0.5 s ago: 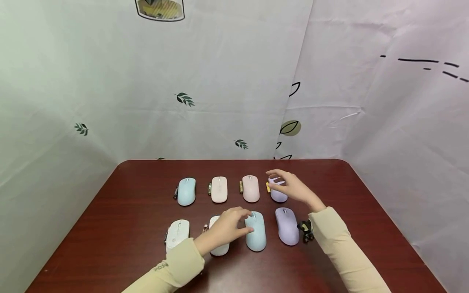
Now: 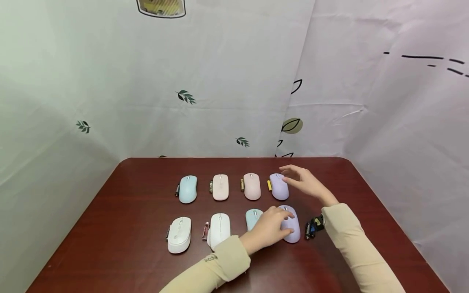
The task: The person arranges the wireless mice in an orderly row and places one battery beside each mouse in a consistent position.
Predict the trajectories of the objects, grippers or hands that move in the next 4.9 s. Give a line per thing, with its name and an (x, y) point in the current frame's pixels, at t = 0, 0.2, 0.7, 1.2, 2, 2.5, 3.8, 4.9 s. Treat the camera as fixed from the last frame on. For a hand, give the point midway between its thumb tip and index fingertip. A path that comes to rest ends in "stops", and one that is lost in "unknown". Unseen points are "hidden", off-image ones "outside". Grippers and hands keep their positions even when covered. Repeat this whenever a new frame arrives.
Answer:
black AA battery: (307, 230) (307, 230) hidden hidden hidden (303, 233) (249, 223) (243, 228)
left hand: (292, 227) (303, 228) (313, 235) (313, 237) (311, 238) (307, 237) (249, 229) (242, 238)
right hand: (279, 175) (287, 174) (305, 180) (312, 185) (302, 185) (291, 185) (255, 206) (251, 231)

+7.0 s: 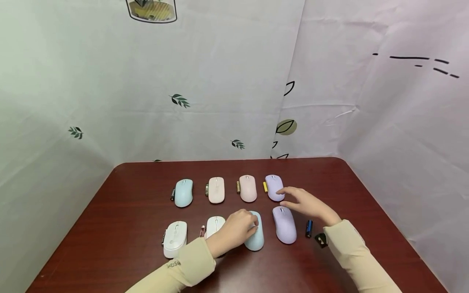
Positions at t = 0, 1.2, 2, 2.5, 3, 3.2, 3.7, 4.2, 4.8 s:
blue AA battery: (309, 229) hidden hidden hidden (307, 244) (306, 242) (297, 239) (287, 241) (267, 228)
left hand: (253, 230) (306, 234) (311, 237) (308, 253) (308, 253) (308, 251) (300, 248) (289, 250) (269, 234)
right hand: (277, 201) (321, 187) (317, 187) (311, 189) (300, 190) (293, 196) (280, 219) (279, 222) (279, 223)

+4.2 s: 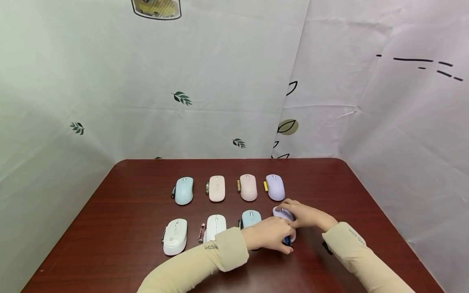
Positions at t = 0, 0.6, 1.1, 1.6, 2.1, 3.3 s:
blue AA battery: (287, 240) (268, 227) (266, 217) (275, 239) (279, 243) (269, 228)
left hand: (289, 250) (269, 233) (267, 220) (275, 229) (276, 242) (272, 220)

